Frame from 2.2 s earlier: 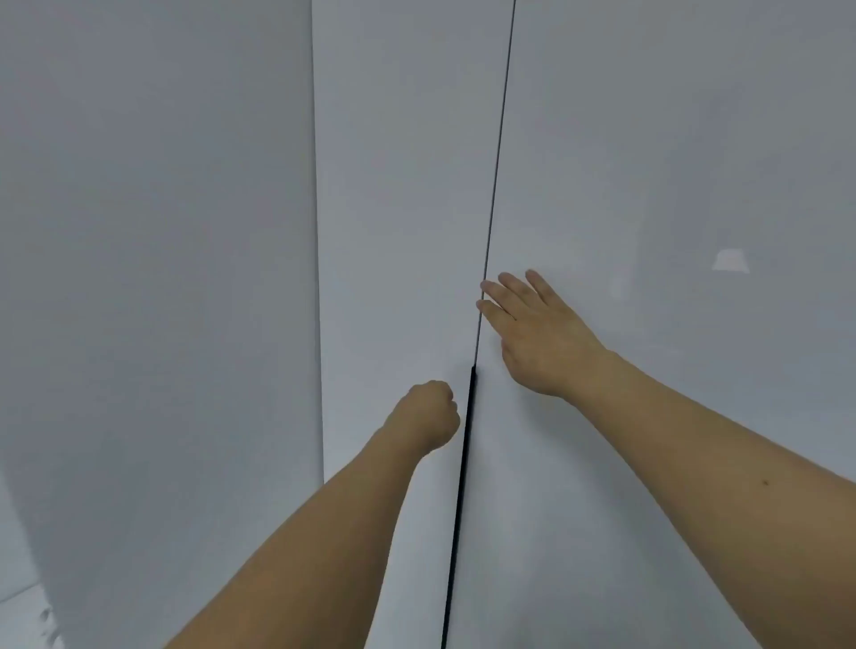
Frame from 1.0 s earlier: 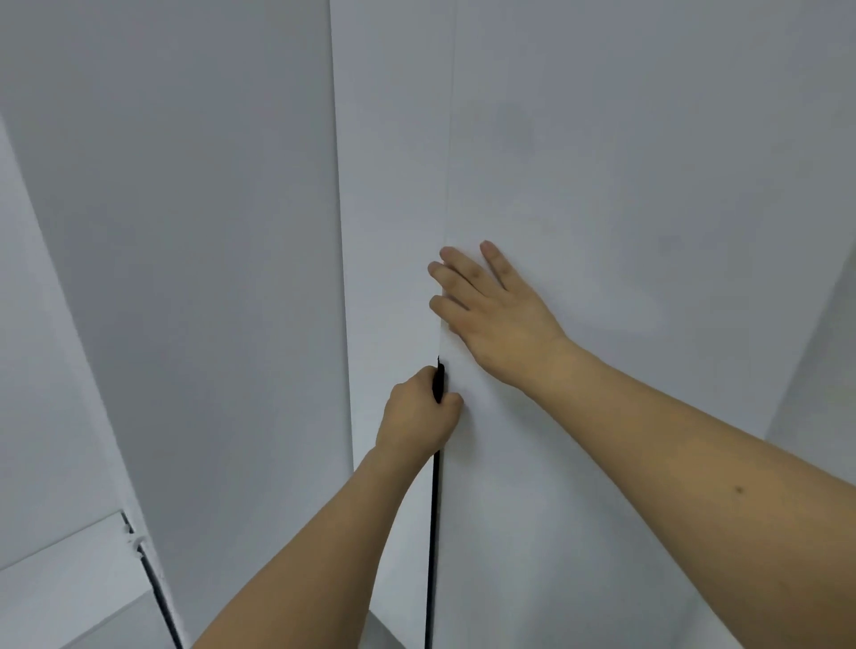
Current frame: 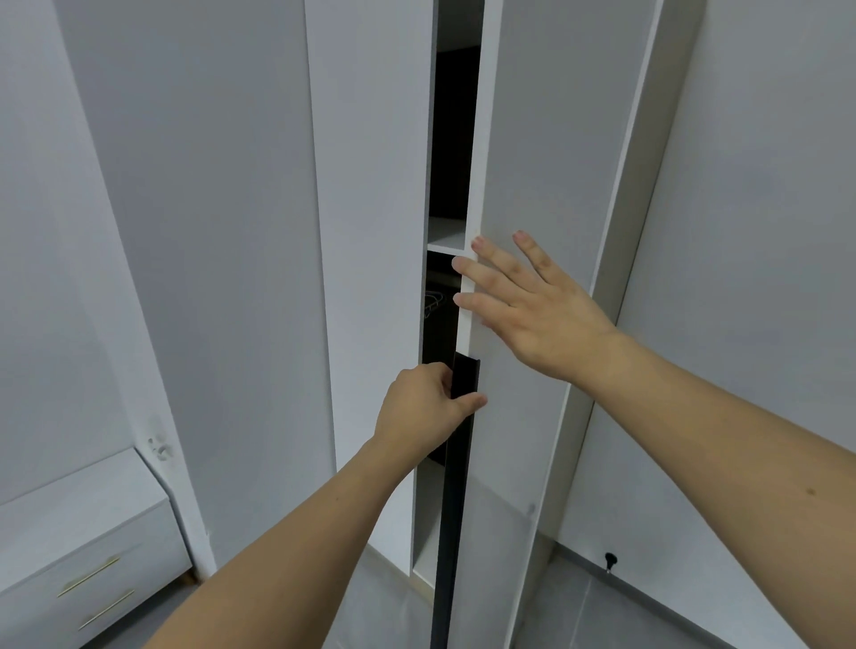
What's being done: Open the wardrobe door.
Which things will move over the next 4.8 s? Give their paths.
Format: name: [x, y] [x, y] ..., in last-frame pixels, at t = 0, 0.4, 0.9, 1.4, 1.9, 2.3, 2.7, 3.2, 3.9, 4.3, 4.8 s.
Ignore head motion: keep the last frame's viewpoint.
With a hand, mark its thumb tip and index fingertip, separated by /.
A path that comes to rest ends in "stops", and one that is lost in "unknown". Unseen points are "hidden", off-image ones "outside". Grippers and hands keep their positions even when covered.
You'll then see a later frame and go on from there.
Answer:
white wardrobe door with black handle: [535, 294] [545, 292] [606, 280] [606, 280] hidden hidden hidden hidden hidden hidden hidden
plain white wardrobe door: [374, 274] [374, 274] [374, 274] [374, 274] [376, 230] [360, 235] [303, 242] [252, 248] [243, 253] [220, 266] hidden
left hand: [483, 391]/[450, 395] [503, 400]/[475, 394] [345, 322]/[356, 298] [372, 286]/[377, 279] [429, 274]/[392, 250] [408, 279]/[375, 252] [321, 286]/[313, 269] [228, 285]/[228, 295] [193, 276]/[192, 291] outside unknown
right hand: [494, 306]/[464, 285] [505, 282]/[484, 281] [377, 231]/[381, 209] [407, 210]/[425, 204] [422, 208]/[421, 223] [397, 209]/[399, 224] [313, 222]/[314, 222] [228, 223]/[238, 200] [218, 248]/[221, 224] [63, 276]/[56, 245] outside

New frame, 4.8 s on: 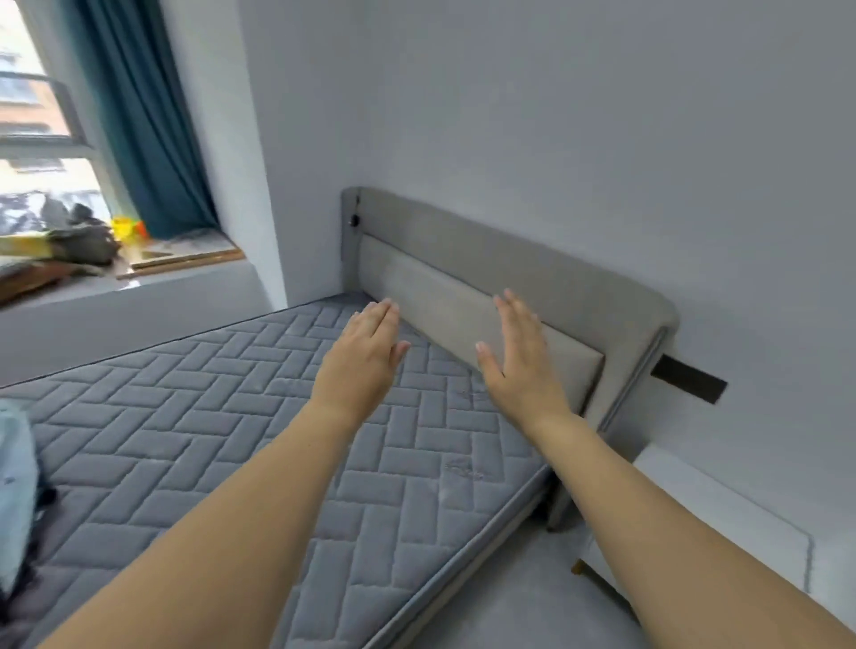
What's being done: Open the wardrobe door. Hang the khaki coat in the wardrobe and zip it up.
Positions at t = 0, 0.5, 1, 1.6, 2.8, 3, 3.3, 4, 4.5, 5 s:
khaki coat with black sleeves: hidden outside outside outside outside outside outside outside [111, 440] [594, 542]
left hand: [400, 342]/[388, 307] outside outside outside outside outside outside outside [56, 230]/[12, 236] [576, 299]/[562, 266]
right hand: [481, 343]/[498, 298] [42, 430]/[47, 386] outside outside outside outside outside outside [210, 388]/[206, 397] outside

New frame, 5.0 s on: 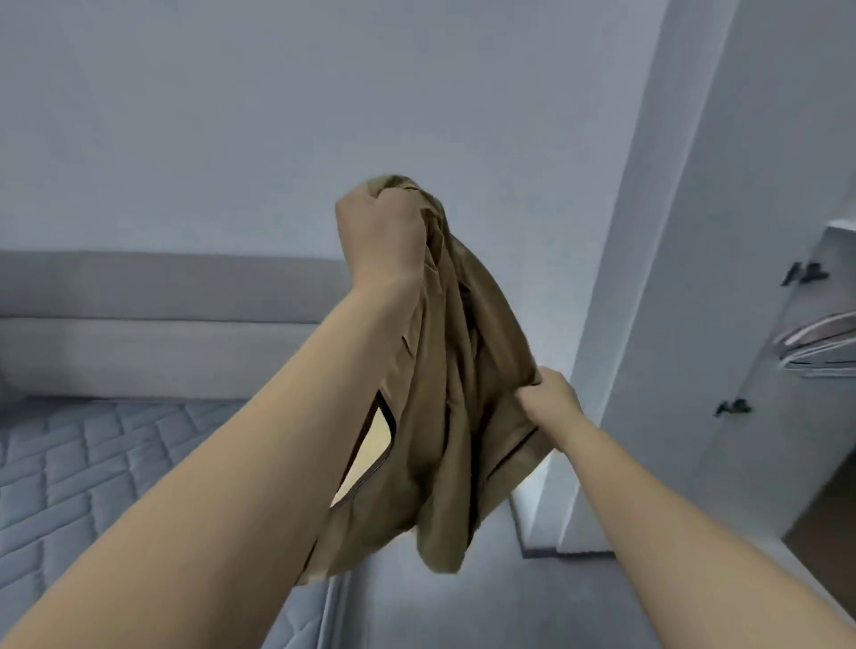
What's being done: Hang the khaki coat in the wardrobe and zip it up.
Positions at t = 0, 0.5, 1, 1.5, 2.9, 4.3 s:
khaki coat with black sleeves: [441, 395] [629, 411] [787, 479] outside outside outside
left hand: [404, 236]/[400, 218] [634, 245]/[647, 249] [769, 321]/[788, 314] [838, 357]/outside outside outside
right hand: [525, 398]/[517, 395] [704, 394]/[706, 395] outside outside outside outside

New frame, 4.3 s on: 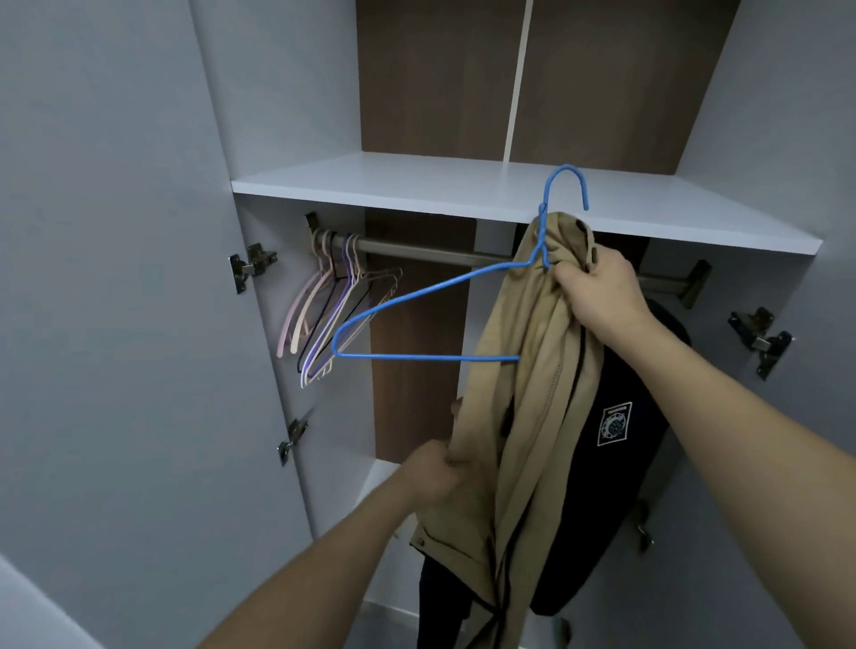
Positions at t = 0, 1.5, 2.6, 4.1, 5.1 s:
khaki coat with black sleeves: [542, 435] [421, 418] [385, 375] [386, 411] [383, 440]
blue wire hanger: [508, 305] [411, 310] [394, 287] hidden hidden
left hand: [486, 467]/[471, 483] [367, 320]/[368, 311] [368, 298]/[357, 292] [415, 477]/[423, 473] [391, 565]/[388, 569]
right hand: [560, 264]/[556, 278] [439, 304]/[425, 298] [410, 309]/[420, 299] [426, 468]/[434, 461] [406, 512]/[403, 506]

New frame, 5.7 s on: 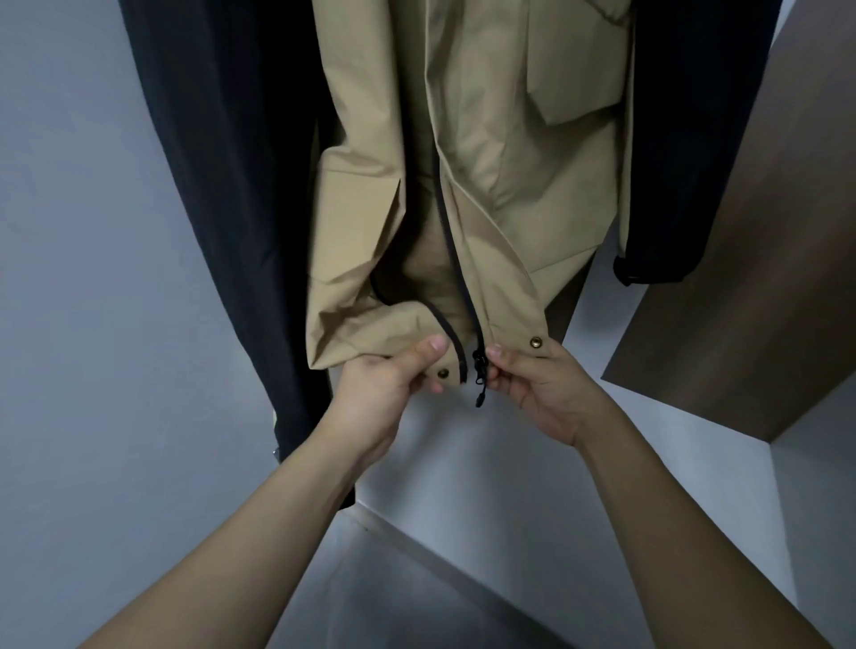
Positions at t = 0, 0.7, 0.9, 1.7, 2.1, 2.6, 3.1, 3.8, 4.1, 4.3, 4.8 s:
khaki coat with black sleeves: [435, 134] [433, 152] [432, 155] [435, 166] [431, 157] [437, 144] [429, 139] [448, 123] [459, 69] [469, 20] outside
left hand: [446, 344]/[450, 353] [437, 318]/[437, 329] [449, 316]/[454, 343] [456, 348]/[448, 386] [489, 381]/[449, 403] [465, 327]/[456, 356] [463, 310]/[452, 335] [463, 232]/[458, 238] [521, 194]/[513, 193] [533, 178]/[518, 193] [521, 122]/[502, 121]
right hand: [484, 351]/[479, 340] [478, 347]/[465, 335] [478, 343]/[466, 331] [472, 338]/[472, 330] [480, 330]/[478, 320] [487, 330]/[490, 325] [469, 359]/[469, 355] [511, 334]/[508, 332] [527, 316]/[516, 400] [561, 213]/[540, 217] [532, 228]/[557, 239]

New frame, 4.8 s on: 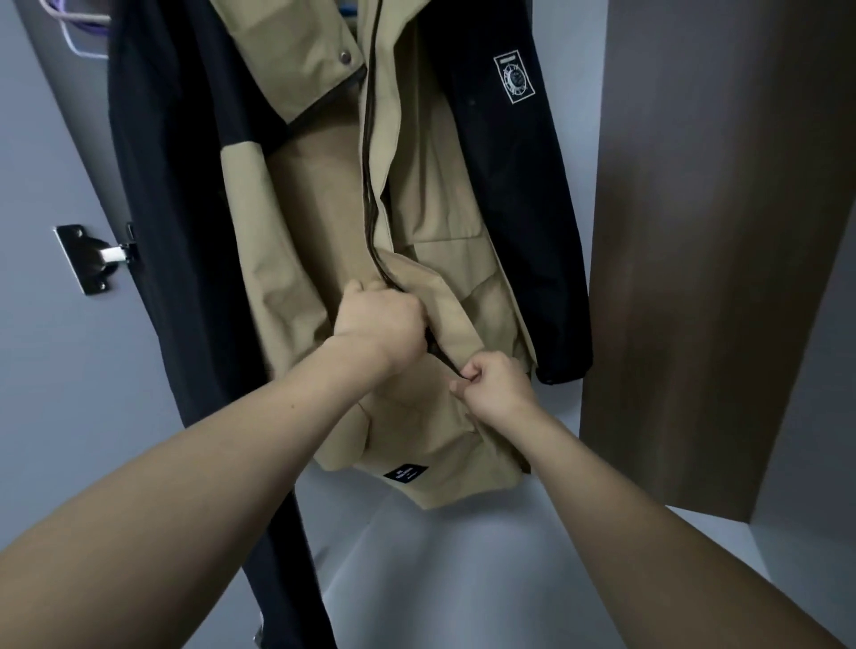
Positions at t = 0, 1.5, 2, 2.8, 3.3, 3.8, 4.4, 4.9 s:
khaki coat with black sleeves: [361, 241] [352, 219] [360, 183] [343, 154] [339, 144] [354, 179] [349, 192] [352, 217]
left hand: [419, 320]/[409, 317] outside outside outside outside outside outside [401, 236]/[399, 197]
right hand: [451, 382]/[468, 390] [375, 64]/[392, 80] [378, 99]/[404, 121] outside outside outside outside [461, 269]/[455, 253]

